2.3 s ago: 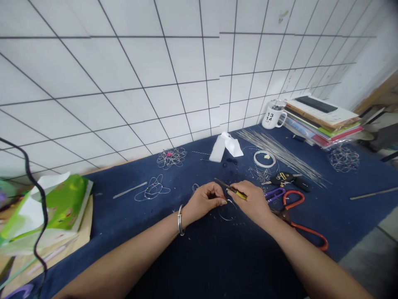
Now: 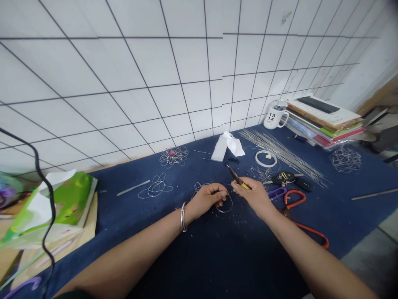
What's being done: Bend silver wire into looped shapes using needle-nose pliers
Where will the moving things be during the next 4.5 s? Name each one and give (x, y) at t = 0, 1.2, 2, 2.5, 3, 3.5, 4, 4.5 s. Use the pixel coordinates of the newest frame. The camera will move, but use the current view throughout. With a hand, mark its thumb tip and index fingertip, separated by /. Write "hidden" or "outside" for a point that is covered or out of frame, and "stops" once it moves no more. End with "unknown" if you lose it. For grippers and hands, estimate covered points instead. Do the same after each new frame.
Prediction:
yellow-handled needle-nose pliers: (239, 181) (242, 179) (237, 183) (233, 186) (245, 177) (239, 183) (238, 184) (243, 186)
silver wire ring piece: (224, 202) (216, 185) (213, 181) (217, 185) (231, 199) (232, 206) (230, 208) (224, 195)
left hand: (226, 193)/(227, 195) (211, 183)/(213, 185) (210, 182)/(209, 186) (213, 186)/(213, 191) (224, 191)/(226, 195) (229, 196)/(230, 199) (228, 198)/(231, 202) (220, 186)/(223, 188)
right hand: (236, 185)/(233, 185) (237, 184)/(236, 184) (234, 188)/(232, 188) (231, 190)/(229, 189) (241, 182)/(239, 180) (236, 188)/(233, 187) (234, 188)/(231, 187) (240, 191)/(239, 189)

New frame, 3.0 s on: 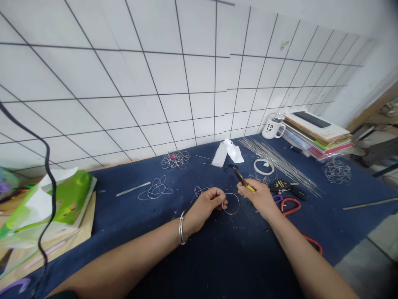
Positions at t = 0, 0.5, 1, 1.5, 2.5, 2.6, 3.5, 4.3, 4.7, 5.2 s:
yellow-handled needle-nose pliers: (244, 183) (239, 188) (238, 189) (243, 191) (236, 191) stops
silver wire ring piece: (231, 203) (232, 210) (230, 212) (224, 200) stops
left hand: (225, 195)/(226, 199) (229, 201)/(229, 204) (228, 203)/(230, 206) (221, 191)/(223, 193) (219, 191)/(222, 193) (220, 191)/(222, 193) (220, 192)/(222, 194) (220, 194)/(221, 195) (219, 194)/(220, 196) (220, 191)/(221, 193)
right hand: (241, 187)/(239, 186) (236, 192)/(233, 192) (235, 193)/(231, 192) (240, 196)/(239, 194) (238, 194)/(239, 190) (238, 194)/(239, 190) (237, 196)/(239, 194) stops

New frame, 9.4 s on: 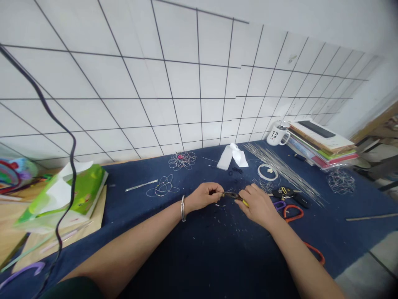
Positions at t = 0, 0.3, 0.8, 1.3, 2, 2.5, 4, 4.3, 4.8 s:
silver wire ring piece: (222, 198) (222, 198) (222, 199) (219, 205) (217, 210) (218, 211) (226, 200) stops
left hand: (221, 195)/(221, 198) (220, 195)/(221, 198) (222, 196)/(222, 198) (221, 199)/(222, 202) (219, 204)/(221, 205) (219, 205)/(221, 205) (226, 202)/(223, 207) stops
right hand: (240, 201)/(243, 200) (239, 201)/(243, 201) (239, 202)/(243, 200) (239, 203)/(240, 202) (237, 207)/(239, 205) (235, 207)/(238, 207) (239, 209)/(240, 204) stops

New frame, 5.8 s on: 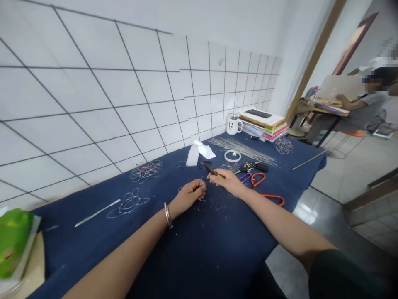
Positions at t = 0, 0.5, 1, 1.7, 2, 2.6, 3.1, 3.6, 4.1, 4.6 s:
silver wire ring piece: (204, 190) (205, 180) (204, 182) (205, 183) (206, 185) stops
left hand: (206, 188)/(206, 191) (205, 178)/(206, 180) (202, 176)/(205, 174) (205, 178)/(206, 180) (205, 178)/(206, 181) (205, 179)/(205, 182) stops

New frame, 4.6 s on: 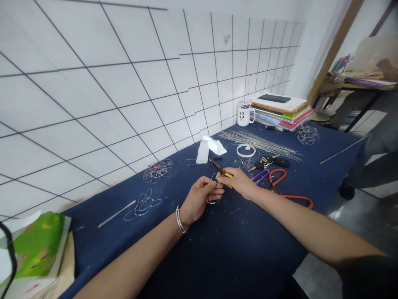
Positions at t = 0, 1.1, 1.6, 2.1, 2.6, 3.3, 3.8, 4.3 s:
yellow-handled needle-nose pliers: (223, 173) (221, 175) (221, 177) (220, 178) (220, 177) (217, 180) stops
silver wire ring piece: (215, 189) (202, 184) (202, 185) (201, 185) (201, 185) (199, 183) stops
left hand: (215, 182)/(214, 185) (199, 173)/(198, 175) (202, 174)/(200, 176) (202, 174)/(201, 176) (200, 173)/(200, 175) (197, 172)/(197, 175) stops
right hand: (220, 178)/(218, 179) (222, 179)/(223, 174) (222, 180)/(223, 176) (221, 180)/(225, 178) (221, 180)/(225, 178) (218, 183)/(222, 184) (215, 184)/(225, 186) (215, 186)/(222, 187)

